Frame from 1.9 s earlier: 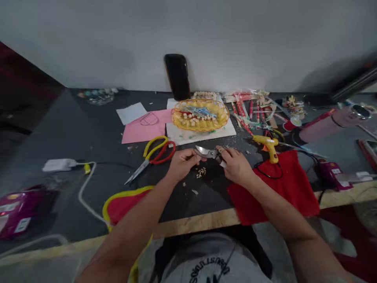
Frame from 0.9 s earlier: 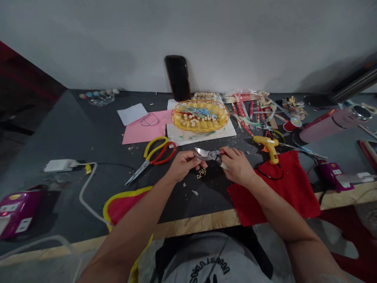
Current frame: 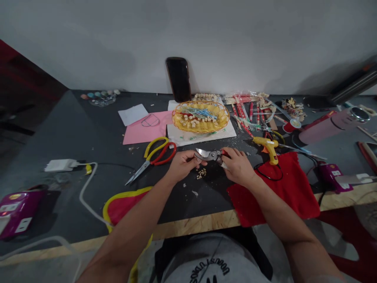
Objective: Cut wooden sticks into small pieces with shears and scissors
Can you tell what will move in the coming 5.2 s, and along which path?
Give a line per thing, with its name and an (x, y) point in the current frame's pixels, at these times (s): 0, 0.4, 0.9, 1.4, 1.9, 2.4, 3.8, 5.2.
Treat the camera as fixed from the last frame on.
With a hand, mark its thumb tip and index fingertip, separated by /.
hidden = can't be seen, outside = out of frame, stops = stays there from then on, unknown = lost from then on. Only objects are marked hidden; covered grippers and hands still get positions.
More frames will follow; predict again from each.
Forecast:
metal pruning shears: (214, 156) (214, 157) (215, 155) (214, 156) (215, 156) (215, 157) (224, 150) (213, 149)
small wooden stick: (197, 156) (196, 157) (197, 155) (196, 156) (197, 154) (197, 154) (198, 150) (195, 146)
left hand: (204, 159)/(203, 162) (204, 158)/(203, 161) (204, 158)/(203, 161) (203, 159)/(201, 160) (203, 156)/(202, 159) (203, 157)/(201, 161) (202, 153)/(201, 152) (198, 148)/(198, 152)
right hand: (224, 165)/(220, 161) (223, 166)/(221, 163) (225, 165)/(221, 161) (223, 165)/(219, 158) (223, 164)/(218, 151) (225, 166)/(217, 147) (225, 157)/(228, 154) (226, 166)/(218, 155)

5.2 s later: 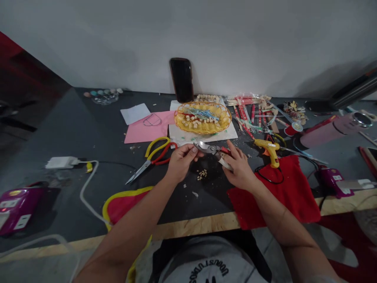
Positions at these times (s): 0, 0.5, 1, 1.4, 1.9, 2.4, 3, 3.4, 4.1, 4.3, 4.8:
small wooden stick: (196, 147) (196, 150) (196, 154) (196, 155) (196, 157) (197, 153) (197, 155) (196, 156) (198, 152) (197, 154) (196, 155)
left hand: (199, 149)/(199, 153) (202, 151)/(201, 154) (203, 155)/(203, 159) (203, 157)/(203, 160) (205, 160)/(203, 163) (204, 156)/(203, 157) (204, 156)/(203, 159) (203, 157)/(203, 159) (204, 155)/(203, 157) (202, 156)/(203, 159) (202, 155)/(203, 162)
right hand: (226, 167)/(219, 156) (224, 167)/(218, 156) (221, 166)/(221, 146) (224, 165)/(221, 147) (224, 166)/(219, 149) (223, 165)/(221, 146) (224, 165)/(220, 150) (224, 166)/(220, 146) (223, 165)/(220, 149) (222, 166)/(220, 147) (224, 166)/(219, 150)

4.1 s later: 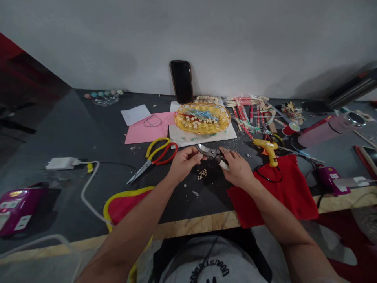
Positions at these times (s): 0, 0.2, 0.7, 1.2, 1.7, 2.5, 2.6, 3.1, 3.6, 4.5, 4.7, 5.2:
metal pruning shears: (215, 154) (214, 155) (214, 156) (213, 155) (214, 158) (214, 156) (214, 156) (215, 157) (215, 155) (215, 155) (223, 150) (219, 150)
small wooden stick: (199, 152) (197, 154) (197, 154) (196, 154) (197, 156) (196, 156) (197, 156) (198, 156) (198, 154) (195, 149) (191, 143) (210, 160)
left hand: (205, 154)/(204, 157) (203, 155)/(203, 159) (202, 155)/(203, 161) (202, 155)/(202, 161) (204, 158)/(203, 163) (203, 156)/(202, 162) (203, 159)/(202, 164) (204, 157)/(201, 164) (203, 156)/(203, 161) (196, 150)/(197, 155) (191, 145)/(192, 145) (207, 161)/(208, 160)
right hand: (223, 165)/(220, 149) (222, 165)/(220, 147) (224, 166)/(219, 150) (222, 166)/(219, 148) (223, 166)/(217, 149) (221, 167)/(219, 149) (222, 166)/(219, 147) (224, 168)/(218, 152) (222, 165)/(219, 147) (230, 165)/(220, 148) (230, 159)/(226, 145) (215, 162)/(214, 159)

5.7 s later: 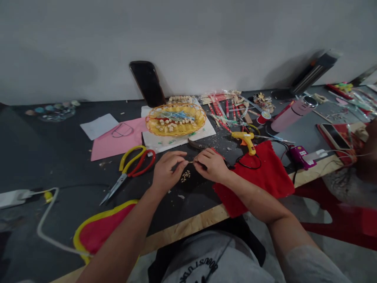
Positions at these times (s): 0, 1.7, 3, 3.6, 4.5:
red and yellow handled scissors: (127, 172) (111, 173) (192, 159) stops
small wooden stick: (190, 162) hidden (174, 158) (174, 159) (175, 161)
left hand: (185, 161)/(186, 163) (188, 160)/(189, 158) (182, 157)/(180, 156) (180, 159)/(180, 158) (184, 161)/(182, 161)
right hand: (195, 163)/(195, 165) (140, 158)/(113, 160) (191, 172)/(189, 151) (190, 172)/(188, 153) (191, 172)/(189, 155)

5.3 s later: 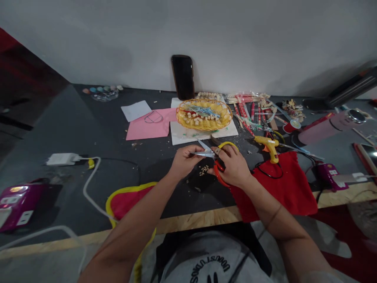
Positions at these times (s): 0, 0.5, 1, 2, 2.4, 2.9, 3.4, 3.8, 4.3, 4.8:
red and yellow handled scissors: (215, 156) (216, 157) (214, 157) (216, 157) (215, 156) (215, 156) (215, 157) (216, 157) (222, 151) (218, 160)
small wooden stick: (198, 153) (199, 153) (198, 153) (199, 151) (198, 151) (199, 151) (199, 151) (197, 145) (195, 141) (194, 142)
left hand: (205, 155)/(205, 155) (208, 154)/(206, 154) (205, 155)/(205, 157) (204, 153)/(205, 153) (205, 153)/(205, 152) (204, 153)/(205, 153) (205, 153)/(206, 155) (203, 148)/(203, 151) (197, 142)/(197, 142) (196, 143)/(198, 144)
right hand: (210, 168)/(212, 148) (212, 165)/(213, 150) (210, 168)/(211, 150) (212, 164)/(213, 150) (209, 168)/(212, 150) (209, 167)/(212, 150) (211, 166)/(213, 152) (210, 166)/(212, 151) (224, 158)/(223, 145) (223, 119)/(225, 114)

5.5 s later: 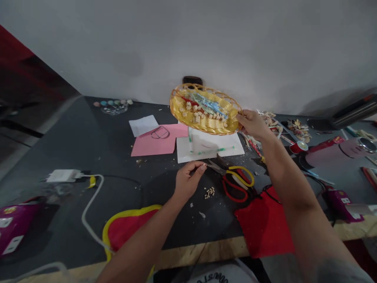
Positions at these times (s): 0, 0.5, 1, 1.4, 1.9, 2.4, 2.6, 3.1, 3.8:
yellow woven basket: (206, 109) (212, 142) (209, 144) stops
small wooden stick: (204, 165) (205, 166) (205, 166) (208, 168) (211, 170) (212, 173) (209, 165) (216, 175) (220, 178)
left hand: (205, 166)/(206, 166) (205, 167)/(207, 168) (205, 166)/(208, 168) (212, 178)/(212, 184) (210, 173)/(214, 174) (208, 170)/(213, 168) (208, 168)/(211, 163) (216, 178)/(218, 174) (217, 181)/(219, 179)
right hand: (235, 117)/(237, 123) (232, 138)/(236, 142) (186, 116)/(184, 113) (157, 115)/(159, 112) (155, 115)/(153, 116) (219, 200)/(213, 201) (244, 213)/(241, 205) (234, 182)/(231, 177) (223, 181)/(220, 178)

